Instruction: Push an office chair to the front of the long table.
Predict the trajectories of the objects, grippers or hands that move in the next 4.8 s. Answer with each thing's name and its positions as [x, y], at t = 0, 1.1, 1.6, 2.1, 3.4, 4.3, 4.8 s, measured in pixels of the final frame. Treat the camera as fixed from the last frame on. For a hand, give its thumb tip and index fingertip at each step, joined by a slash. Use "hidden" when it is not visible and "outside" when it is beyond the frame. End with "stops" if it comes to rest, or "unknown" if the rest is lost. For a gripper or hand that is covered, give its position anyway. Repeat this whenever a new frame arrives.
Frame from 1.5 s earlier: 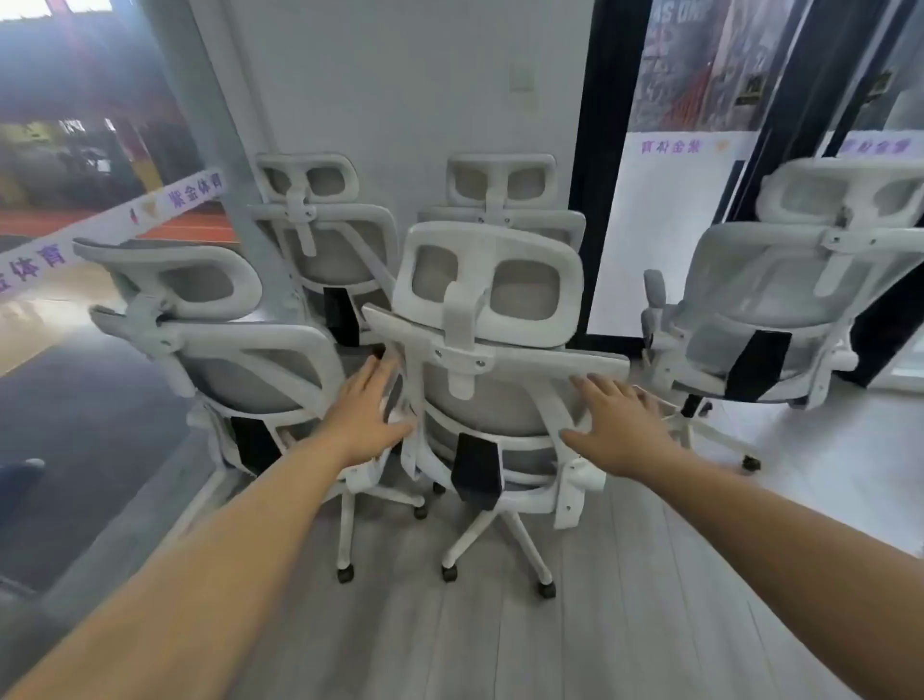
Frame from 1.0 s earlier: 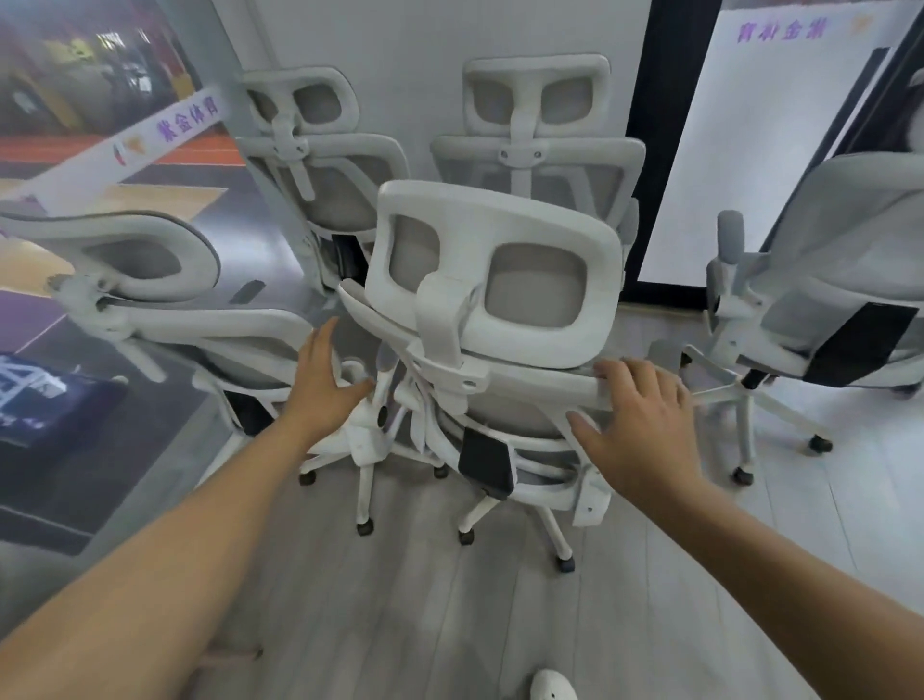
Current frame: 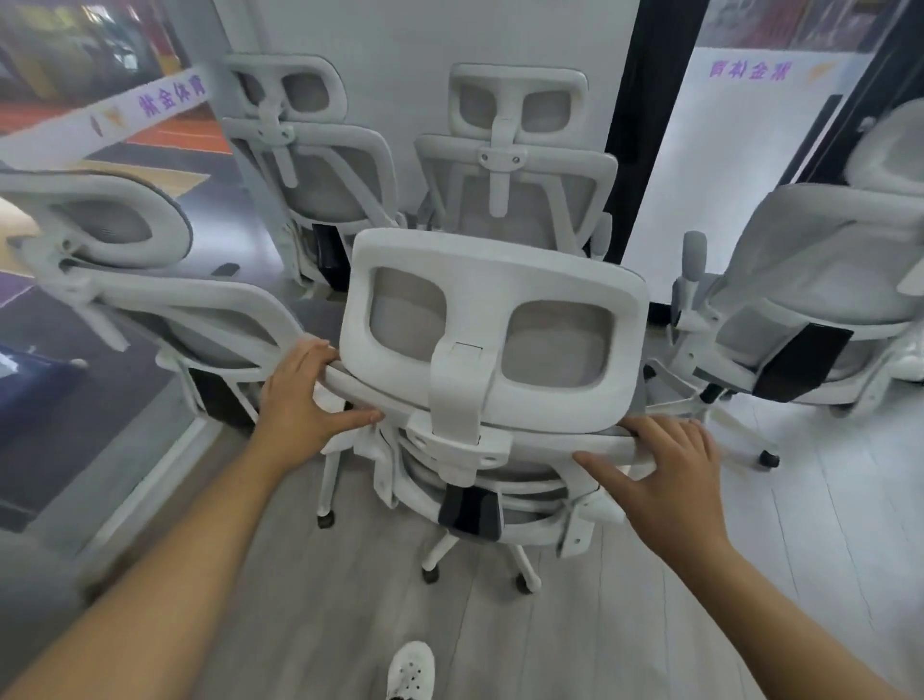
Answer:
white mesh office chair: [479, 447] outside outside hidden hidden hidden hidden
left hand: [383, 414]/[348, 363] outside unknown
right hand: [583, 451]/[610, 429] outside outside unknown

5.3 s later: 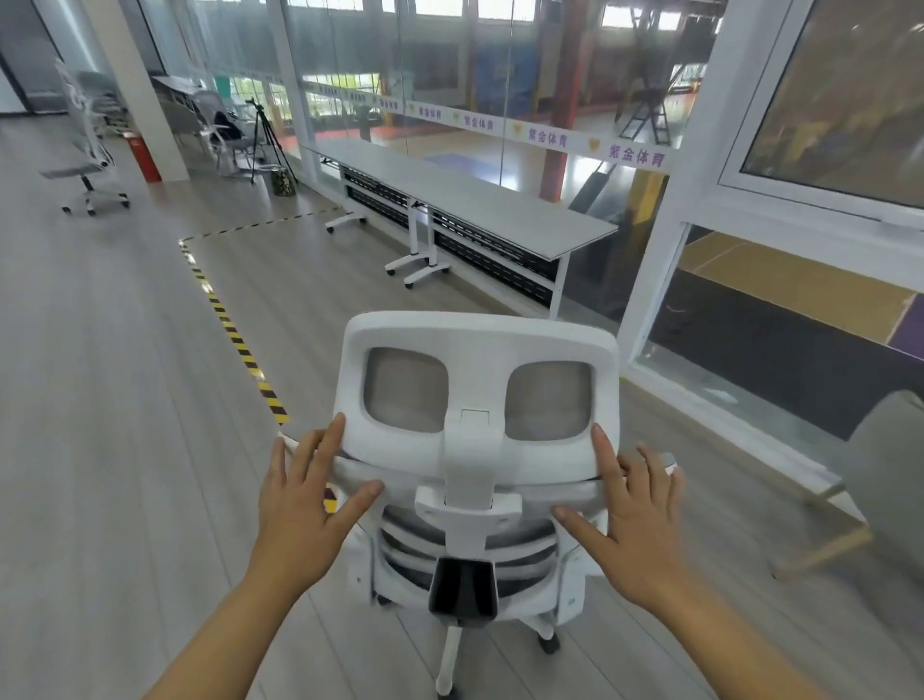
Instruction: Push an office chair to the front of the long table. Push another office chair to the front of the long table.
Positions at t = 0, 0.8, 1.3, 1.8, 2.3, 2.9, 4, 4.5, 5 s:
white mesh office chair: [468, 517] [310, 278] [294, 227] [285, 196] [318, 186] [329, 180] hidden hidden hidden
left hand: [370, 483]/[335, 416] [278, 256]/[266, 228] [271, 209]/[266, 185] [280, 183]/[282, 164] [306, 168]/[307, 152] [323, 191]/[335, 170] [292, 354]/[336, 349] [473, 588]/[561, 614] unknown
right hand: [566, 503]/[609, 426] [368, 270]/[393, 241] [327, 228]/[348, 207] [303, 194]/[328, 181] [339, 190]/[355, 173] [315, 202]/[334, 191] [228, 390]/[248, 430] outside unknown

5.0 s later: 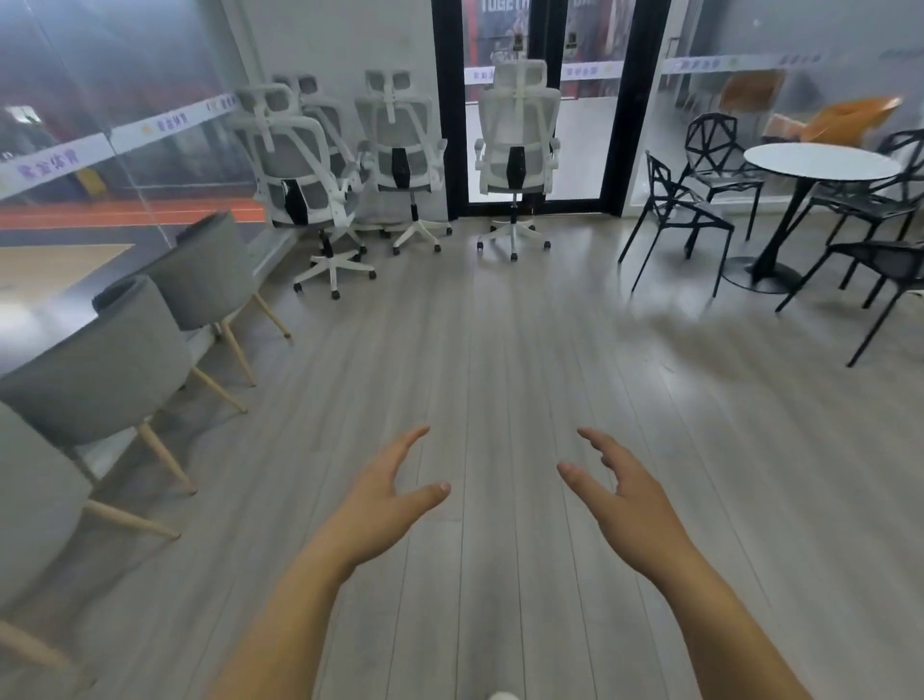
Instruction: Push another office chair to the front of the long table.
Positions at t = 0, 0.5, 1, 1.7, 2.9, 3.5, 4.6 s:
white mesh office chair: [515, 149] [515, 149] [515, 149] [515, 149] [517, 141] [516, 152] [526, 170]
left hand: [449, 478]/[429, 418] [419, 280]/[401, 254] [460, 181]/[452, 164] [488, 141]/[476, 131] [508, 93]/[501, 82] [512, 95]/[505, 92] [546, 107]/[537, 109]
right hand: [565, 461]/[581, 421] [477, 269]/[490, 261] [502, 177]/[514, 174] [530, 143]/[537, 143] [539, 89]/[541, 82] [540, 93]/[542, 95] [558, 95]/[549, 89]

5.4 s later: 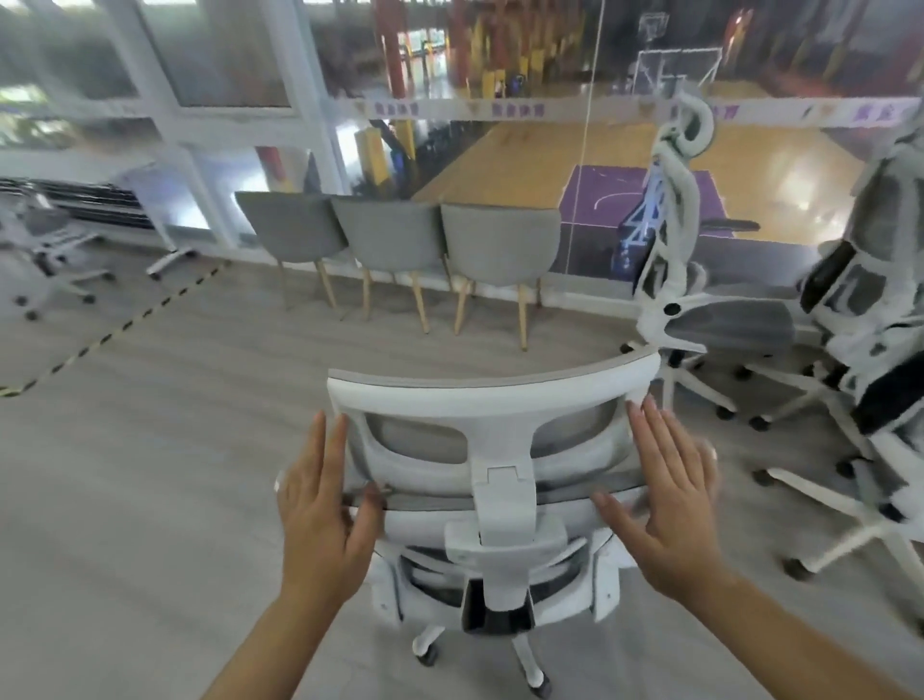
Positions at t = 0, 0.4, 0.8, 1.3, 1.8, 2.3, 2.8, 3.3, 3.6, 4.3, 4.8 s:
white mesh office chair: [498, 537] [370, 406] [233, 325] [143, 273] [50, 248] outside outside outside outside outside outside
left hand: [369, 481]/[341, 414] [251, 406]/[215, 353] [154, 347]/[120, 301] [49, 295]/[22, 262] outside outside outside outside outside outside outside
right hand: [597, 483]/[631, 404] [428, 348]/[462, 282] [311, 292]/[327, 233] [192, 243]/[196, 203] [86, 220]/[86, 187] outside outside outside outside outside outside

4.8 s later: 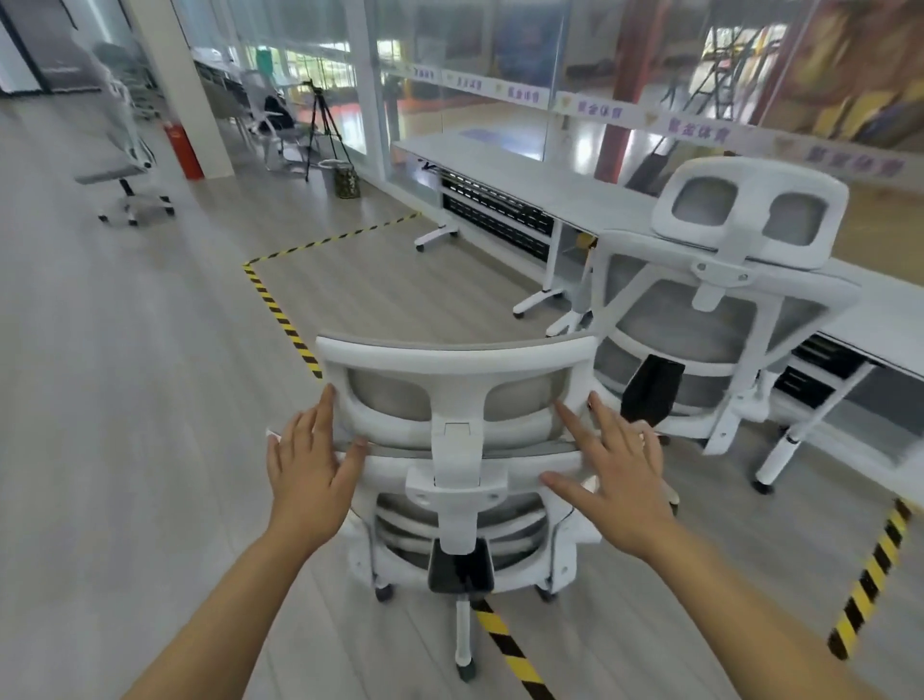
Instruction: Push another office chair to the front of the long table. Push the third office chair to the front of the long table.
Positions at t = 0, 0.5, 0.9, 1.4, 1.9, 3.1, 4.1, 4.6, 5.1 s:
white mesh office chair: [459, 498] [406, 297] [418, 231] [458, 191] [477, 183] hidden hidden hidden hidden
left hand: [353, 435]/[324, 385] [344, 255]/[332, 230] [383, 201]/[373, 180] [445, 174]/[447, 161] [464, 187]/[470, 166] [506, 434]/[571, 438] unknown
right hand: [551, 468]/[565, 400] [461, 286]/[472, 259] [466, 228]/[482, 206] [480, 189]/[502, 180] [493, 189]/[519, 187] [476, 490]/[514, 544] unknown

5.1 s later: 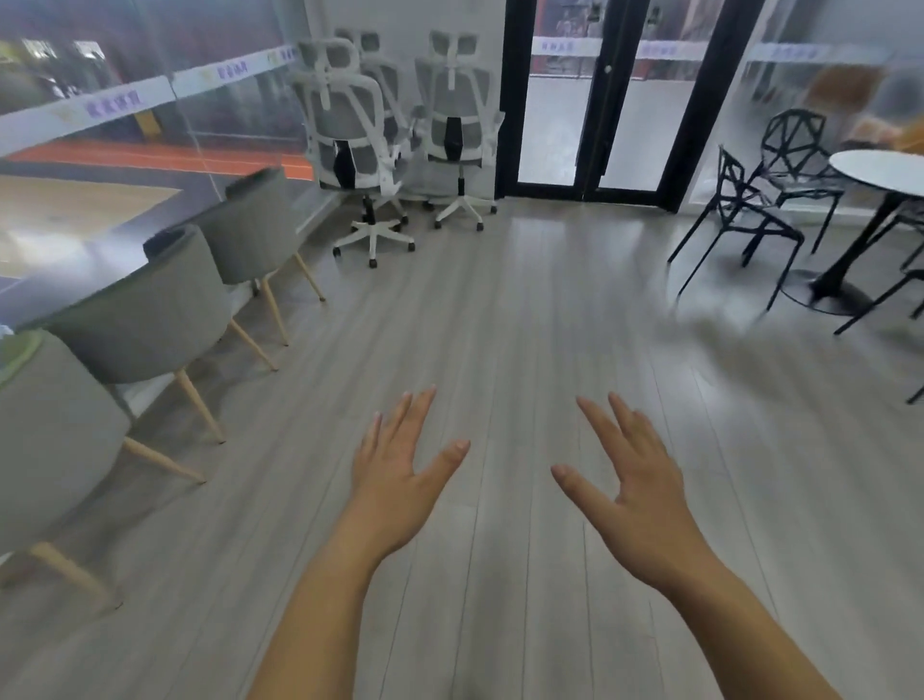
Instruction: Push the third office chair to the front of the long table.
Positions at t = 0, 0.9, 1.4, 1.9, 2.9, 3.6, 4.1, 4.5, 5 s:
white mesh office chair: [354, 144] [354, 144] [354, 144] [354, 144] [349, 147] [352, 152] [365, 159] [387, 161] [417, 166]
left hand: [465, 436]/[428, 381] [397, 176]/[378, 170] [363, 112]/[352, 109] [345, 84]/[334, 82] [310, 77]/[306, 74] [320, 84]/[313, 79] [353, 90]/[340, 86] [385, 86]/[374, 90] [432, 96]/[421, 99]
right hand: [559, 464]/[586, 394] [424, 186]/[429, 171] [402, 115]/[410, 110] [384, 87]/[390, 87] [343, 75]/[342, 76] [360, 82]/[356, 80] [390, 83]/[385, 81] [414, 78]/[411, 83] [446, 78]/[438, 72]

